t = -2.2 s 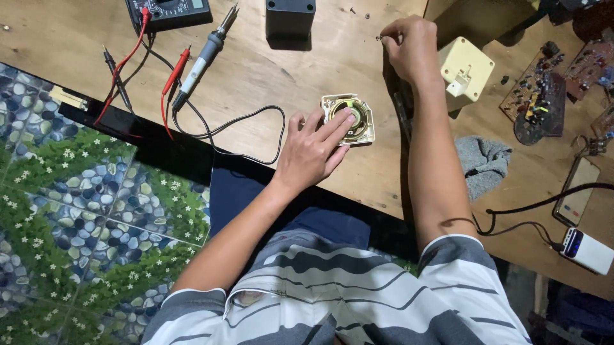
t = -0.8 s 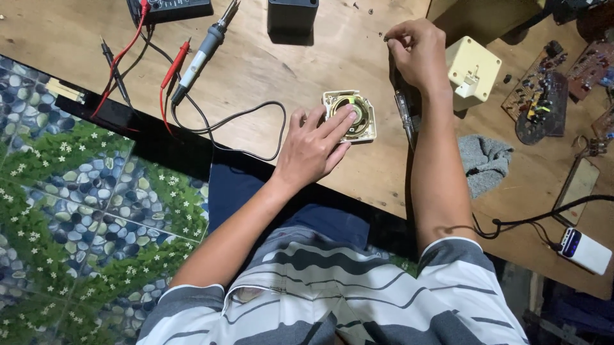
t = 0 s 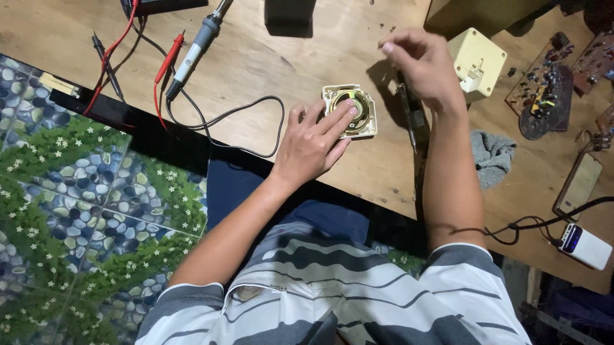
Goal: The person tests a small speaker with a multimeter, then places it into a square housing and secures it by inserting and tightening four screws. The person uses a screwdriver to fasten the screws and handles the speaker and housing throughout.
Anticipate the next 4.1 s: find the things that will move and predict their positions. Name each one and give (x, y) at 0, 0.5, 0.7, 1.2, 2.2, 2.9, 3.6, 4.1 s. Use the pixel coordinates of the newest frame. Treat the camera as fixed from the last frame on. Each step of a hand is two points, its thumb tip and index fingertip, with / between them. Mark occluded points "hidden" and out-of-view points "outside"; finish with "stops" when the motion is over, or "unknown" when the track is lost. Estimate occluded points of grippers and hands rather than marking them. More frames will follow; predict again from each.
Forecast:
small dark screw: (380, 48) (360, 91) (363, 90) (366, 91) (368, 93) (365, 92) (365, 91) hidden
right hand: (385, 49)/(381, 46) (362, 92)/(358, 92) (364, 92)/(362, 92) (369, 91)/(365, 92) (371, 92)/(368, 93) (367, 91)/(368, 91) (368, 94)/(372, 91) (369, 92)/(375, 96)

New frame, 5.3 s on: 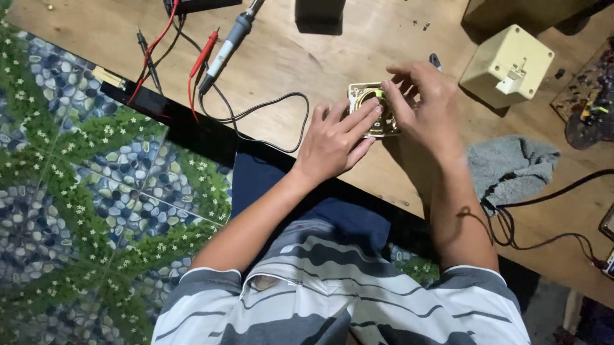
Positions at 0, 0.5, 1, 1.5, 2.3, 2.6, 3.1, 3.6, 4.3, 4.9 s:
small round speaker in square cream housing: (373, 109) (384, 112) (385, 110) (382, 109) stops
clear-handled screwdriver: hidden (447, 115) (447, 115) (447, 115) (428, 94) (458, 66) (466, 73) (492, 81) (471, 85) (443, 89)
right hand: (384, 82)/(390, 70) (524, 160)/(532, 152) (507, 194)/(561, 189) (487, 150)/(532, 128) (429, 105)/(430, 92) (444, 83)/(457, 69) (447, 78)/(522, 46) (481, 79)/(528, 64) (457, 87)/(511, 63) (429, 94)/(476, 74)

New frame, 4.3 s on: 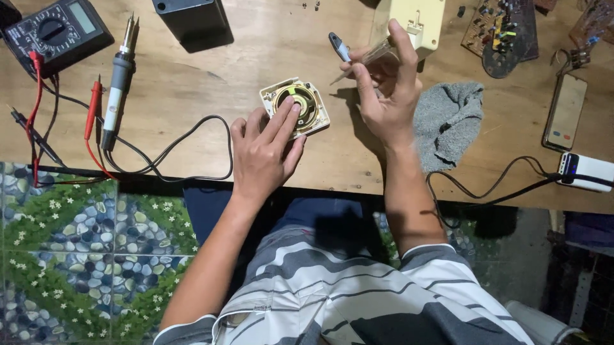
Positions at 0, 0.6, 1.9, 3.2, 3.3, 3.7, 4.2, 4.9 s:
clear-handled screwdriver: (366, 60) (340, 74) (332, 73) (326, 78) (322, 79) (310, 76) (317, 70) (315, 80)
right hand: (358, 63)/(393, 28) (333, 79)/(363, 49) (326, 74)/(355, 50) (317, 81)/(328, 67) (311, 80)/(321, 63) (308, 75)/(301, 57) (307, 65)/(302, 40) (309, 80)/(306, 46)

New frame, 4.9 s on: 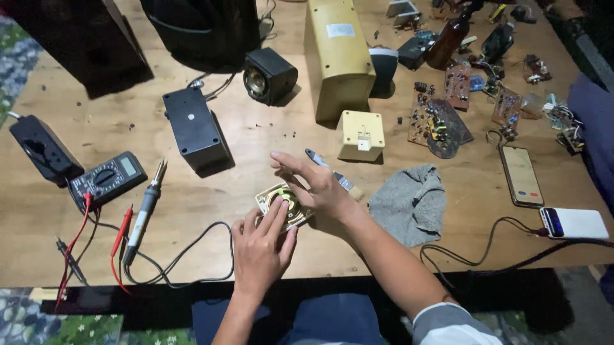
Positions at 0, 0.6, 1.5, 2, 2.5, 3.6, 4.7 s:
right hand: (285, 179)/(276, 156) (287, 172)/(289, 150) (288, 169)/(286, 147) (289, 171)/(283, 154) (284, 172)/(277, 160) (285, 168)/(280, 155) (288, 169)/(284, 149)

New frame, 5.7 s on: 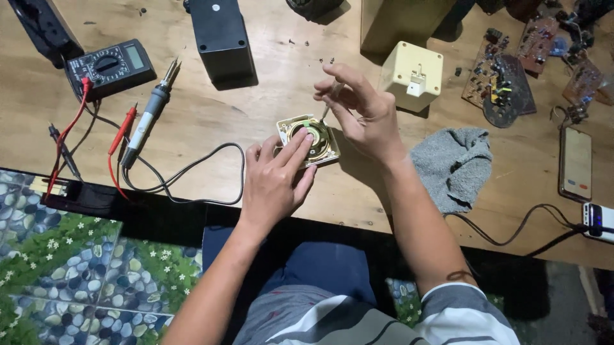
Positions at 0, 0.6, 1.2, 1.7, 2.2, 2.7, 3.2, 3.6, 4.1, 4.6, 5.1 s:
small round speaker in square cream housing: (308, 140) (309, 140) (308, 139) (307, 140) (303, 143) (316, 146) (318, 150) stops
clear-handled screwdriver: (331, 99) (332, 97) (329, 103) (380, 69) (333, 122) (332, 112) (327, 115) (327, 121) (328, 130) (333, 140) (331, 140)
left hand: (313, 164)/(311, 136) (312, 163)/(311, 135) (311, 164)/(311, 135) (311, 164)/(309, 136) (321, 175)/(270, 112) (325, 189)/(291, 134) (319, 182)/(291, 143) (322, 183)/(294, 137) (322, 183)/(296, 144) stops
right hand: (324, 100)/(327, 69) (327, 94)/(333, 68) (323, 99)/(330, 73) (369, 69)/(377, 42) (320, 148)/(320, 118) (325, 124)/(317, 108) (320, 126)/(312, 113) (314, 136)/(311, 120) (317, 162)/(322, 139) (319, 160)/(323, 149) (312, 163)/(326, 149)

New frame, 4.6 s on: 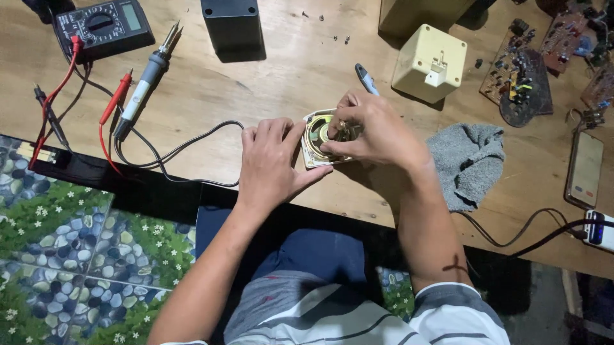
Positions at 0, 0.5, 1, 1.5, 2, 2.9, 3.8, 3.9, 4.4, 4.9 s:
clear-handled screwdriver: (344, 127) (342, 128) (341, 127) (343, 107) (339, 97) (339, 101) (336, 100) (334, 100) (330, 98) (332, 93)
left hand: (328, 171)/(304, 127) (329, 172)/(305, 130) (330, 171)/(305, 127) (329, 169)/(322, 130) (331, 166)/(318, 136) (330, 167)/(315, 137) (330, 166)/(318, 136) (328, 167)/(317, 136) stops
right hand: (327, 148)/(333, 136) (320, 150)/(335, 137) (319, 149)/(334, 136) (335, 118)/(334, 114) (339, 88)/(342, 87) (339, 87)/(343, 89) (325, 95)/(343, 87) (325, 95)/(341, 88) (327, 100)/(334, 89) (322, 98)/(336, 74)

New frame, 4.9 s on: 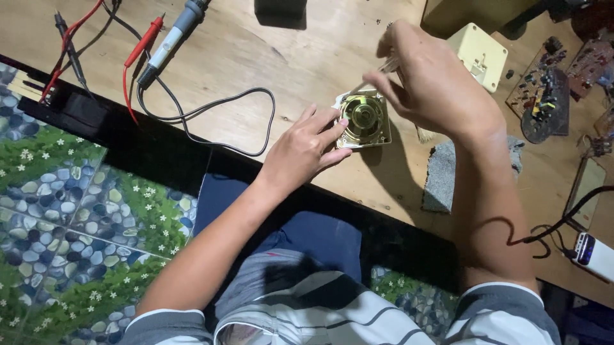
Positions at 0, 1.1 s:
clear-handled screwdriver: (376, 74) (366, 82)
right hand: (365, 78)/(385, 54) (367, 65)/(384, 60)

